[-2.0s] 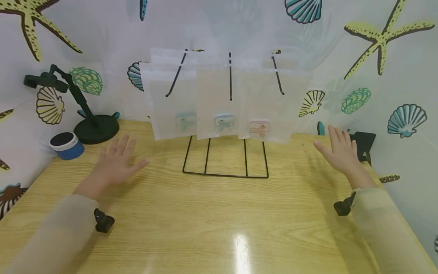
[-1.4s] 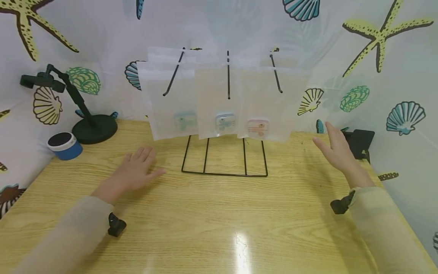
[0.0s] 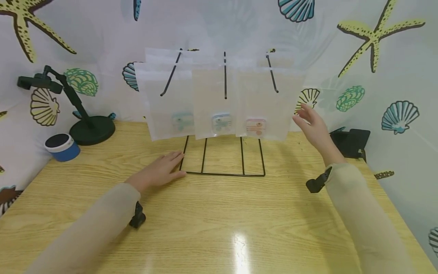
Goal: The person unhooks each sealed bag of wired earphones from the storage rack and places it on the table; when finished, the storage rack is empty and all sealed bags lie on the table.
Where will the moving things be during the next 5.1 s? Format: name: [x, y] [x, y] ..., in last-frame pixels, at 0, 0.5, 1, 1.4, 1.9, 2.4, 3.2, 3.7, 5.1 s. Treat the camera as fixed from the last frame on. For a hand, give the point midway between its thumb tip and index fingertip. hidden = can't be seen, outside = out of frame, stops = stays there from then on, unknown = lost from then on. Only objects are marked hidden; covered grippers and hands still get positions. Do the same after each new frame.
white sealed bag with pink earphones: [267, 103] [266, 103] [268, 103] [270, 105] [275, 110] [278, 119] [291, 134] [310, 151] [304, 156]
right hand: [277, 112] [270, 113] [270, 115] [271, 116] [275, 120] [280, 127] [296, 139] [310, 150] [304, 148]

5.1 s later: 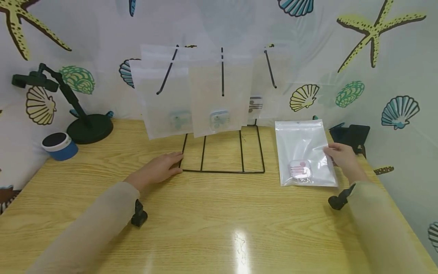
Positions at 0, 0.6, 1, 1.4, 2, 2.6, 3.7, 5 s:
right hand: [304, 145] [299, 146] [298, 147] [298, 147] [305, 139] [297, 109] [266, 93] [263, 96]

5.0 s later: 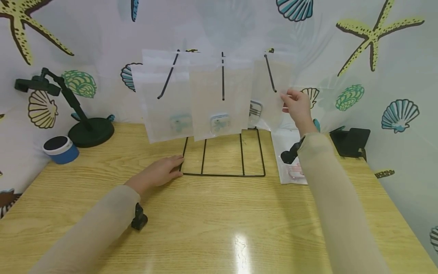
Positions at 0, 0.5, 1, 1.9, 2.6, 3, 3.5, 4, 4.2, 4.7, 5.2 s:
white sealed bag with black earphones: [267, 91] [270, 92] [271, 96] [275, 108] [279, 116] [280, 120] [281, 125] [283, 132] [286, 135] [308, 143] [343, 154]
right hand: [263, 99] [266, 100] [269, 104] [275, 110] [280, 116] [283, 120] [286, 125] [290, 131] [292, 134] [313, 141] [343, 150]

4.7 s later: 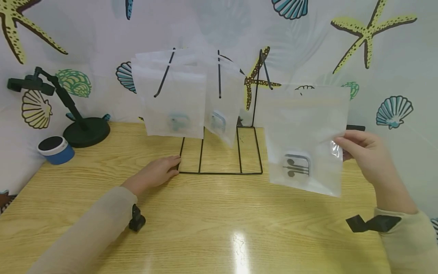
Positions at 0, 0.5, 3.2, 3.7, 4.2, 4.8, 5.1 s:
white sealed bag with black earphones: [305, 140] [339, 150] [356, 188] stops
right hand: [310, 138] [339, 146] [353, 180] unknown

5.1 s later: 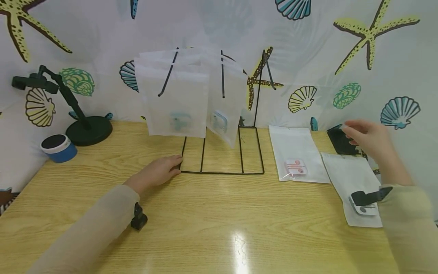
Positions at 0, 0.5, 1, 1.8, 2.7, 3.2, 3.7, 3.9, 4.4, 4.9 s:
white sealed bag with blue earphones: [225, 104] [225, 104] [225, 104] [225, 104] [225, 103] [227, 103] [228, 104] [228, 105] [229, 108] [230, 113]
right hand: [319, 126] [279, 119] [247, 115] [227, 114] [227, 111] [229, 110] [231, 110] [233, 110] [235, 112] [236, 115]

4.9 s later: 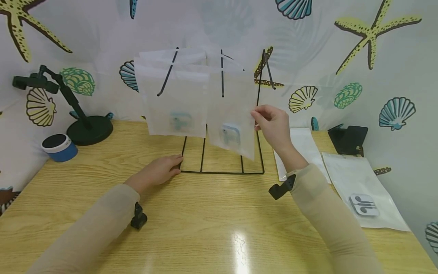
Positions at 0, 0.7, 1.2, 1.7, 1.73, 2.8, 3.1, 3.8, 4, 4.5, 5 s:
white sealed bag with blue earphones: [230, 113] [232, 119] [233, 124] [233, 129] [233, 129] [234, 137] [236, 139] [257, 159] [267, 166] [294, 183] [303, 210]
right hand: [236, 115] [239, 121] [241, 126] [244, 130] [244, 130] [247, 138] [250, 140] [271, 154] [277, 159] [300, 172] [310, 191]

